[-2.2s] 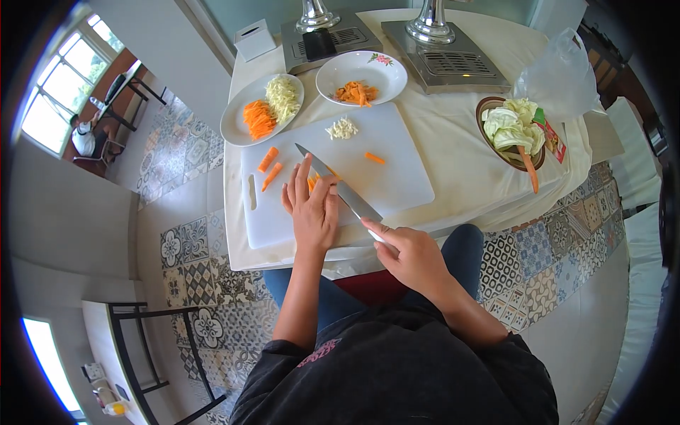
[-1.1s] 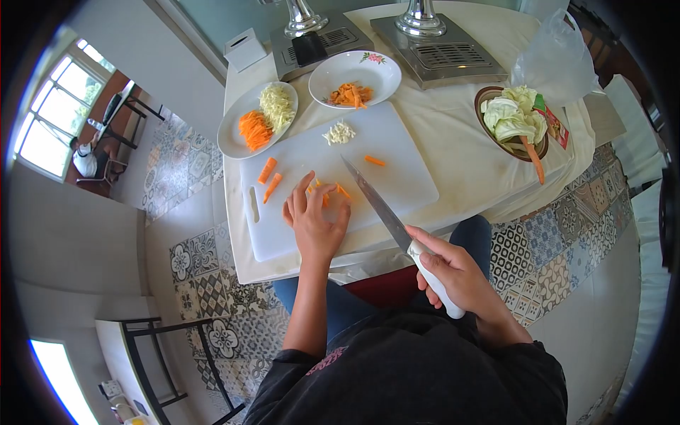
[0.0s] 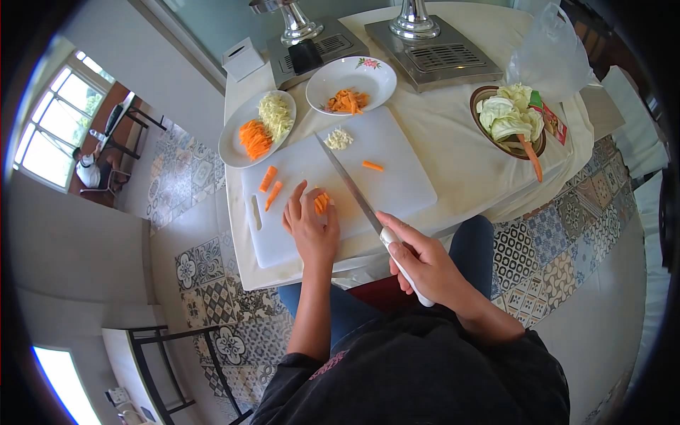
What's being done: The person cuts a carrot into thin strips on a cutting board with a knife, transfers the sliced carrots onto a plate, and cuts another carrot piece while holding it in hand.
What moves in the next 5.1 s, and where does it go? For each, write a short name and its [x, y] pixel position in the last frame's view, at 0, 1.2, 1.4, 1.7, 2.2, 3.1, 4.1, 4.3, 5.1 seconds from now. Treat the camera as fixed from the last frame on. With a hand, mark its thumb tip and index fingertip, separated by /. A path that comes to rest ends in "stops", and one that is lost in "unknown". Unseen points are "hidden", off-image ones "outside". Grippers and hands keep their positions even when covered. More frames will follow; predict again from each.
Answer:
kitchen knife with white handle: [372, 217] [391, 235] [382, 232] [380, 225] [369, 222] [366, 220] [362, 213] [377, 225] [381, 229]
short carrot piece: [372, 166] [355, 196] [347, 196] stops
left hand: [329, 204]/[322, 192] [352, 210]/[350, 202] [350, 211]/[348, 203] [350, 209]/[347, 204] stops
right hand: [390, 248]/[379, 216] [410, 264]/[397, 237] [401, 262]/[388, 235] [400, 262]/[389, 231] [388, 265]/[381, 230] [387, 277]/[382, 231] [377, 266]/[376, 226] [403, 271]/[393, 235] [401, 277]/[394, 242]

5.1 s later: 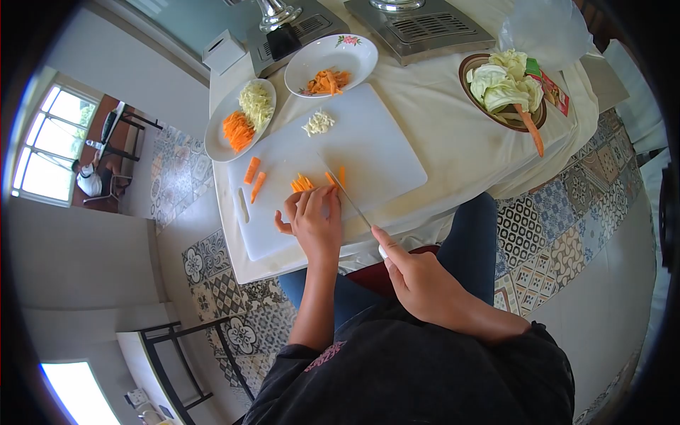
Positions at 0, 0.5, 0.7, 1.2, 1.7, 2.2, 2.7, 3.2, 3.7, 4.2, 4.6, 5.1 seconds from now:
kitchen knife with white handle: [362, 216] [376, 211] [356, 211] [350, 207] [347, 201] [385, 202] [376, 214] [382, 209] [357, 211] [354, 209] [353, 209] [347, 200]
right hand: [387, 267]/[378, 229] [406, 261]/[394, 217] [378, 258]/[371, 214] [369, 265]/[365, 217] [370, 242]/[361, 204] [414, 249]/[402, 208] [408, 258]/[395, 221] [411, 256]/[399, 218] [387, 256]/[374, 218] [384, 254]/[371, 214] [381, 253]/[368, 214] [367, 235]/[355, 198]

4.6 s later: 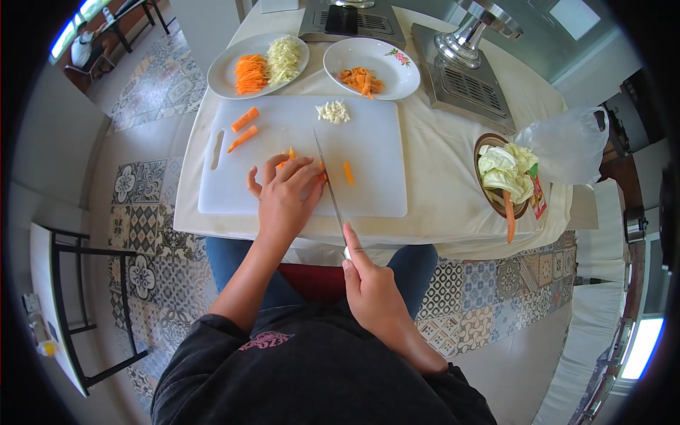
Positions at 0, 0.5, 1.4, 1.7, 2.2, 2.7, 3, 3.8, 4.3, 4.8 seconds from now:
kitchen knife with white handle: [338, 210] [334, 199] [340, 209] [352, 211] [348, 213] [333, 213] [329, 210] [323, 203] [331, 203] [329, 203]
left hand: [318, 183]/[317, 175] [317, 183]/[315, 174] [304, 186]/[309, 157] [310, 187]/[311, 171] [310, 185]/[309, 176] [310, 184]/[308, 179] [312, 184]/[310, 182] [307, 184]/[305, 183] [312, 185]/[310, 179] [313, 185]/[313, 180]
right hand: [346, 264]/[349, 222] [338, 241]/[342, 201] [352, 258]/[355, 214] [362, 261]/[367, 217] [356, 266]/[362, 221] [343, 263]/[347, 216] [337, 265]/[346, 218] [332, 257]/[335, 211] [339, 254]/[343, 211] [337, 253]/[342, 211]

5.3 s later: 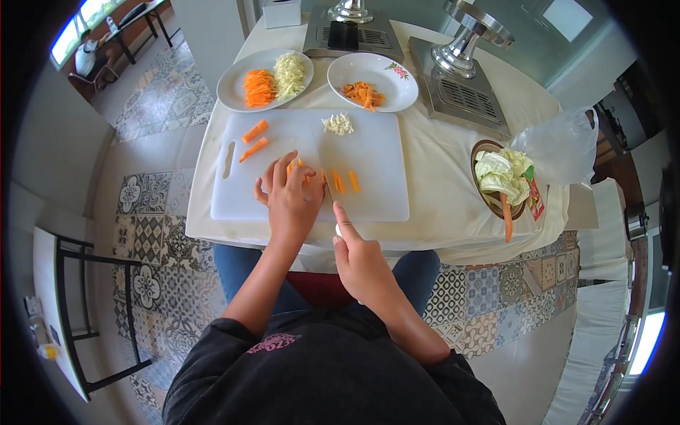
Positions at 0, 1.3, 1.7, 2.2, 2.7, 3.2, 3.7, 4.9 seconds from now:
kitchen knife with white handle: [333, 200] [316, 195] [314, 203] [349, 212] [367, 221] [359, 222] [363, 219] [353, 211]
bunch of thin carrot strips: [297, 169] [301, 175] [309, 172] stops
left hand: [317, 185]/[311, 176] [291, 183]/[291, 164] [300, 183]/[304, 169] [286, 147]/[290, 135] [324, 175]/[328, 171] [311, 176]/[319, 172] [323, 162]/[330, 155] [308, 157]/[316, 160]
right hand: [336, 240]/[340, 203] [326, 246]/[322, 209] [324, 250]/[315, 218] [354, 262]/[358, 219] [373, 271]/[376, 234] [371, 273]/[371, 234] [379, 267]/[378, 221] [378, 267]/[366, 222]

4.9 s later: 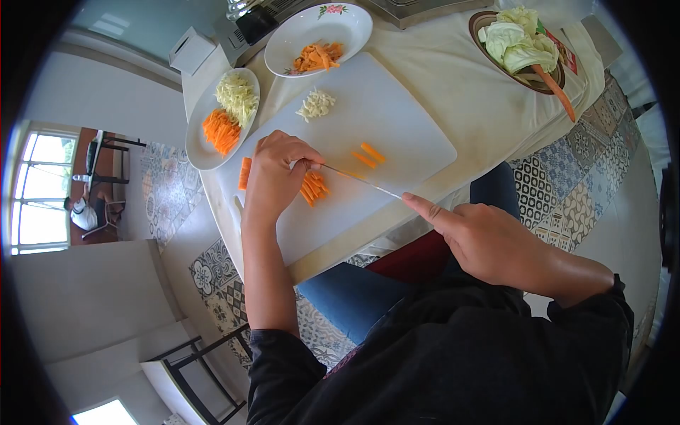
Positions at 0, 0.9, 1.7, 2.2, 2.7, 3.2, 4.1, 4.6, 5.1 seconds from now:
kitchen knife with white handle: [389, 192] [368, 197] [371, 204] [419, 187] [421, 186] [396, 197] [390, 196] stops
thin carrot slice: [364, 159] [364, 159] [364, 159] [364, 159] [350, 169] stops
left hand: [306, 163]/[316, 161] [320, 179]/[331, 169] [290, 152]/[307, 137] [311, 147]/[312, 139] [340, 169]/[345, 162] [333, 170]/[340, 140] [336, 171]/[338, 149] [332, 157]/[337, 152] [331, 154]/[336, 152]
right hand: [452, 238]/[410, 196] [416, 242]/[387, 199] [419, 257]/[397, 207] [459, 239]/[439, 188] [464, 237]/[441, 189] [432, 251]/[415, 198] [424, 249]/[409, 198] [425, 251]/[410, 200] [428, 254]/[409, 200]

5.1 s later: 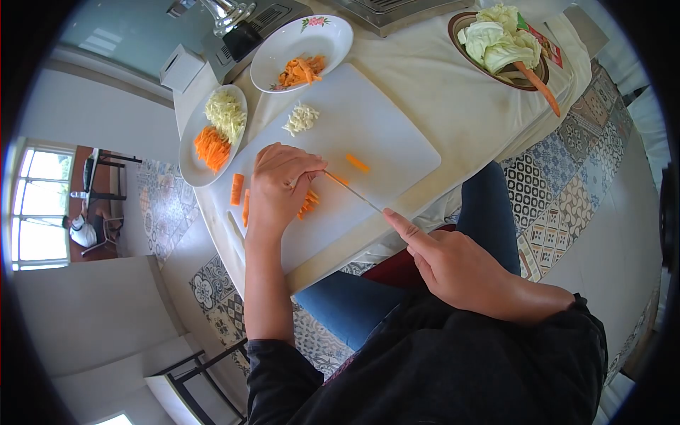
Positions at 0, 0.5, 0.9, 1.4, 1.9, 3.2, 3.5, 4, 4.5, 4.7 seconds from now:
kitchen knife with white handle: [375, 207] [373, 201] [363, 200] [365, 198] [377, 195] [370, 205] [369, 205] [364, 202] [362, 210] [364, 202]
left hand: [316, 167]/[321, 165] [313, 169]/[318, 163] [313, 184]/[320, 171] [297, 180]/[299, 172] [317, 190]/[320, 183] [297, 178]/[308, 173] [292, 175]/[305, 174] [309, 180]/[313, 166] [310, 193]/[321, 162] [300, 183]/[310, 159]
right hand: [415, 259]/[393, 208] [422, 256]/[393, 203] [411, 251]/[379, 206] [406, 244]/[387, 199] [413, 237]/[395, 192] [418, 244]/[387, 206] [419, 245]/[386, 205] [397, 231]/[376, 197] [395, 244]/[376, 204] [399, 243]/[376, 202]

